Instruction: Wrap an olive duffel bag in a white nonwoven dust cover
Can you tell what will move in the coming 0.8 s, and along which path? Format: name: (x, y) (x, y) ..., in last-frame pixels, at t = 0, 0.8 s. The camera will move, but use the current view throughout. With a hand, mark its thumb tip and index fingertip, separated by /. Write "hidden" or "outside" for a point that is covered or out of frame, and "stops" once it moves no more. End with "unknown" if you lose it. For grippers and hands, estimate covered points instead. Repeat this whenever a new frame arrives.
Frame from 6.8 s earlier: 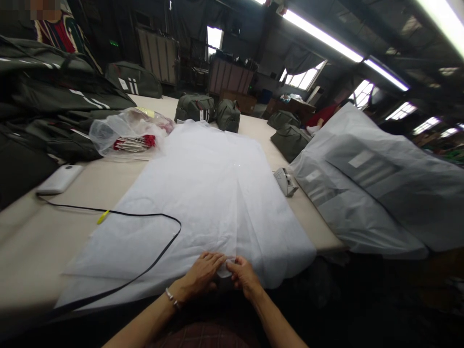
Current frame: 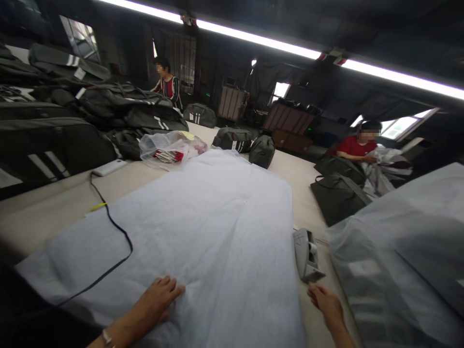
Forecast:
white nonwoven dust cover: (199, 246) (183, 249)
left hand: (159, 314)/(184, 290) (173, 314)/(192, 292)

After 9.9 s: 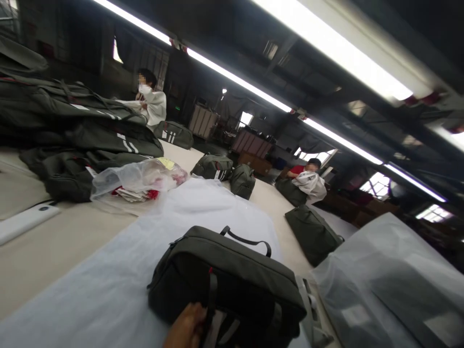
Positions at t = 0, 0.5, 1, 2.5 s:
olive duffel bag with white stripes: (228, 288) (216, 278) (218, 274) (213, 278)
left hand: (197, 323)/(207, 321) (250, 261)/(255, 237) (256, 239)/(256, 228) (256, 305)/(261, 286)

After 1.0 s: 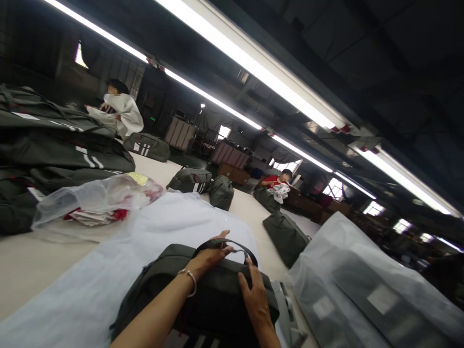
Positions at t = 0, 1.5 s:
left hand: (234, 250)/(233, 239) (235, 317)/(238, 297)
right hand: (241, 273)/(245, 260) (226, 263)/(222, 266)

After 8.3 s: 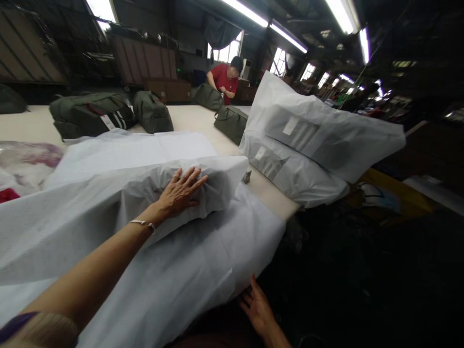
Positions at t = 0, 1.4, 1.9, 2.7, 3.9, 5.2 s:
white nonwoven dust cover: (149, 227) (148, 230) (142, 218) (148, 220) (136, 216) (155, 205)
left hand: (198, 202)/(207, 177) (196, 204)/(206, 179) (189, 196)/(199, 172) (159, 252)/(152, 217) (72, 192)/(77, 181) (181, 170)/(181, 174)
right hand: (254, 277)/(247, 278) (233, 253)/(235, 247) (198, 181)/(205, 179) (196, 175)/(203, 174) unknown

